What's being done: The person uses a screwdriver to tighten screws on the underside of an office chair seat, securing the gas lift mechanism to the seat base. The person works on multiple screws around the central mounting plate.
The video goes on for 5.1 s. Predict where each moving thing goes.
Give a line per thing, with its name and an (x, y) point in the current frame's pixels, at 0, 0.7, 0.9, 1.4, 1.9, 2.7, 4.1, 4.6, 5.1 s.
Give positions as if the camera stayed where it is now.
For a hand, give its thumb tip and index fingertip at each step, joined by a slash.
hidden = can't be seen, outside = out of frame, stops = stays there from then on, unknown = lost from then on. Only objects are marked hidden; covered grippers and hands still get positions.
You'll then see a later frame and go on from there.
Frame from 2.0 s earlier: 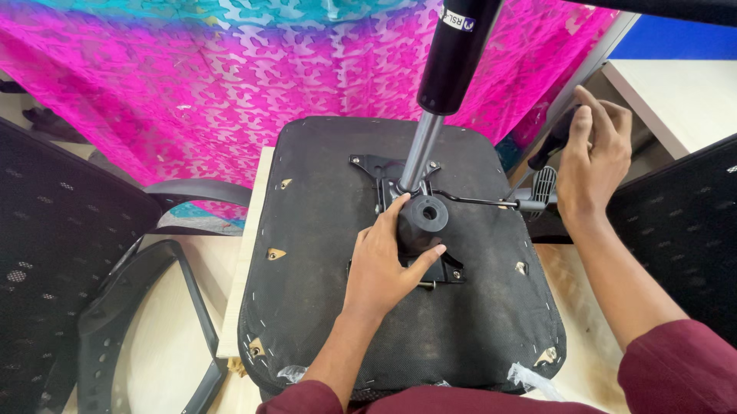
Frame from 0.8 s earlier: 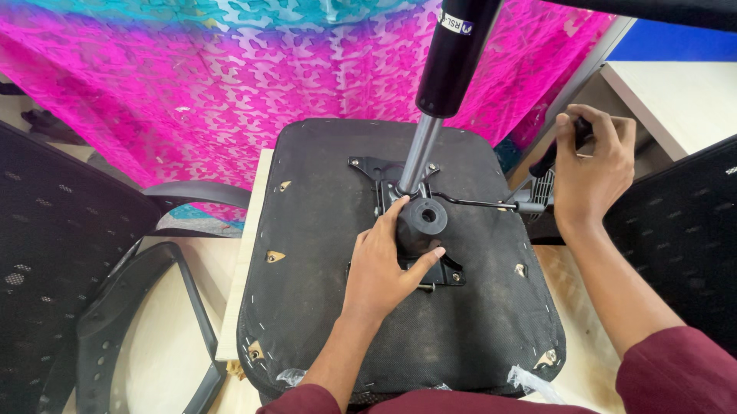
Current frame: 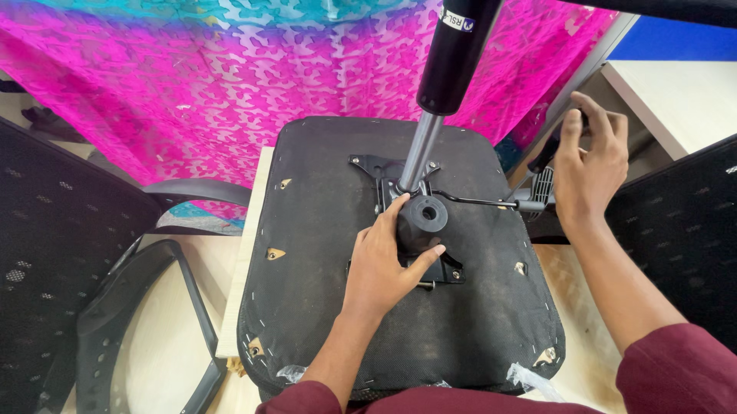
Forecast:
black-handled screwdriver: (549, 149) (551, 146) (551, 147) (549, 147) (548, 148) (478, 144) (251, 259) (233, 267) (218, 273)
silver screw: hidden hidden hidden hidden hidden (365, 292) (251, 343) (248, 340) (244, 345)
left hand: (440, 252)/(402, 196) (440, 253)/(402, 196) (440, 253)/(401, 196) (437, 253)/(399, 197) (401, 268)/(378, 225) (363, 299)/(360, 291) (257, 348)/(246, 339) stops
right hand: (574, 111)/(577, 95) (570, 117)/(575, 103) (563, 120)/(577, 107) (557, 118)/(578, 111) (547, 129)/(572, 108) (483, 148)/(525, 98) (239, 248)/(240, 194) (223, 261)/(220, 206) (205, 272)/(199, 217)

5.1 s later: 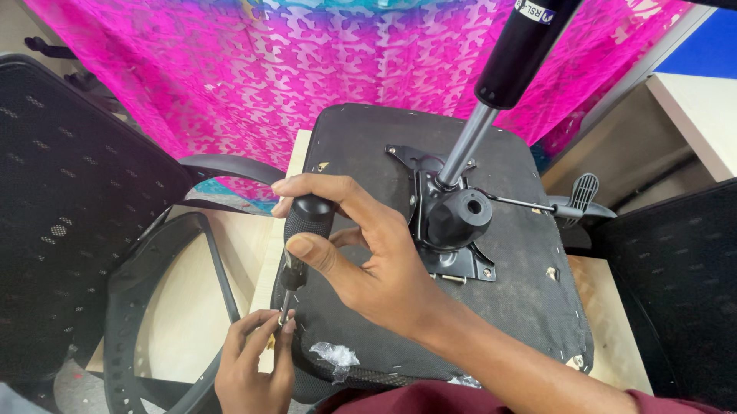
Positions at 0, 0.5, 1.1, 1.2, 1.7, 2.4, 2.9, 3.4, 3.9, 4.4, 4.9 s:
black-handled screwdriver: (301, 247) (296, 247) (271, 262) (266, 263) (260, 281) (275, 273) (261, 272) (261, 264) (267, 258) (265, 255) (293, 238)
left hand: (290, 324)/(284, 313) (288, 325)/(284, 312) (301, 326)/(295, 313) (301, 323)/(293, 312) (303, 331)/(286, 317) (304, 325)/(286, 319) (307, 318)/(234, 295) (296, 307)/(237, 272) (286, 293)/(258, 276) (275, 288)/(265, 270) (302, 276)/(272, 252)
right hand: (291, 245)/(284, 188) (282, 245)/(278, 197) (250, 285)/(225, 229) (254, 272)/(222, 223) (233, 314)/(208, 255) (251, 296)/(228, 243) (259, 278)/(221, 235) (239, 294)/(209, 247) (251, 284)/(221, 242) (257, 271)/(232, 226) (276, 256)/(256, 204)

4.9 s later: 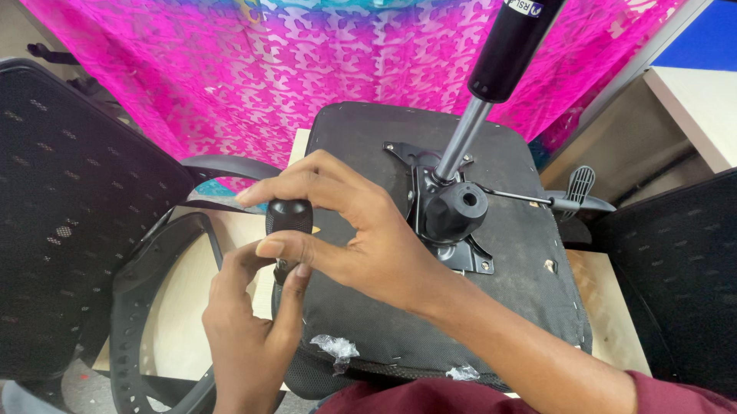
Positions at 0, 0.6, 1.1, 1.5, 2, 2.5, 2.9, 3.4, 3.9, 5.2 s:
black-handled screwdriver: (288, 232) (283, 232) (297, 232) (291, 230) (294, 228) (281, 242) (274, 241) (286, 245) (280, 243) (277, 244)
left hand: (298, 270)/(269, 248) (288, 269)/(276, 245) (304, 267)/(277, 244) (299, 265)/(281, 243) (295, 265)/(280, 234) (297, 272)/(272, 249) (288, 273)/(283, 254) (301, 273)/(262, 253) (283, 275)/(281, 259) (279, 274)/(285, 258)
right hand: (269, 248)/(250, 198) (264, 242)/(251, 199) (273, 244)/(260, 196) (278, 236)/(260, 197) (273, 234)/(257, 192) (271, 246)/(251, 206) (274, 237)/(251, 198) (267, 260)/(246, 215) (282, 237)/(261, 196) (280, 244)/(249, 188)

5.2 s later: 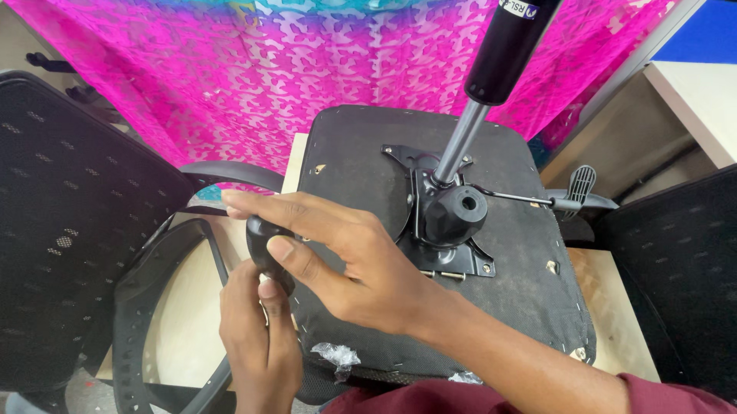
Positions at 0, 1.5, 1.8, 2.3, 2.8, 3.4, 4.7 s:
black-handled screwdriver: (269, 251) (279, 259) (274, 252) (281, 256) (267, 259) (270, 265) (283, 266)
left hand: (274, 280)/(280, 264) (297, 286)/(249, 259) (288, 283)/(265, 260) (295, 286)/(263, 261) (279, 287)/(265, 262) (286, 289)/(271, 262) (304, 290)/(255, 272)
right hand: (269, 253)/(236, 197) (256, 285)/(237, 237) (266, 272)/(243, 229) (265, 279)/(241, 230) (264, 261)/(234, 221) (268, 262)/(236, 237) (260, 289)/(240, 242)

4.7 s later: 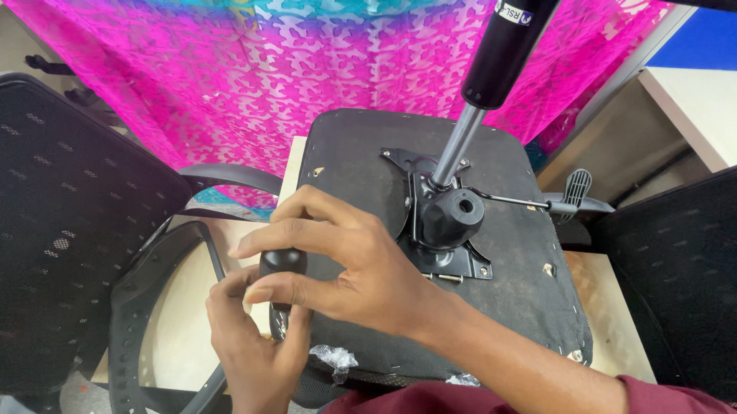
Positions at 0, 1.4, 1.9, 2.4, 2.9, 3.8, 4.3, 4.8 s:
black-handled screwdriver: (282, 268) (278, 266) (266, 265) (277, 265) (269, 265) (278, 270) (259, 278) (274, 275)
left hand: (302, 292)/(254, 275) (288, 301)/(251, 273) (275, 292)/(267, 271) (291, 299)/(252, 273) (279, 295)/(270, 270) (294, 298)/(252, 271) (270, 299)/(267, 275) (290, 305)/(253, 279)
right hand: (259, 290)/(239, 244) (258, 287)/(238, 249) (262, 259)/(232, 228) (261, 286)/(242, 246) (263, 266)/(234, 224) (264, 295)/(240, 248) (258, 282)/(229, 253) (257, 297)/(230, 269)

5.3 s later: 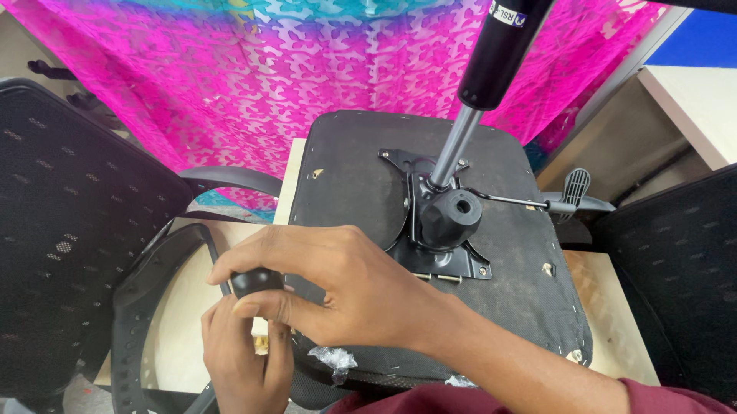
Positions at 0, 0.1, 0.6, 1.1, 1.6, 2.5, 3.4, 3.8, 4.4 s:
black-handled screwdriver: (258, 284) (255, 292) (235, 323) (237, 318) (260, 289) (367, 189) stops
silver screw: (421, 276) (421, 276) (421, 276) (421, 276) (421, 276) (432, 278) (300, 225) (301, 235) hidden
left hand: (284, 316)/(274, 290) (287, 319)/(273, 295) (285, 346)/(275, 326) (291, 338)/(282, 323) (292, 331)/(276, 310) (429, 295)/(428, 276) (304, 225)/(296, 219) (301, 241)/(298, 231) (306, 233)/(300, 222)
right hand: (259, 304)/(225, 279) (264, 309)/(228, 284) (245, 342)/(194, 322) (238, 343)/(197, 313) (251, 314)/(224, 271) (355, 172)/(348, 142) stops

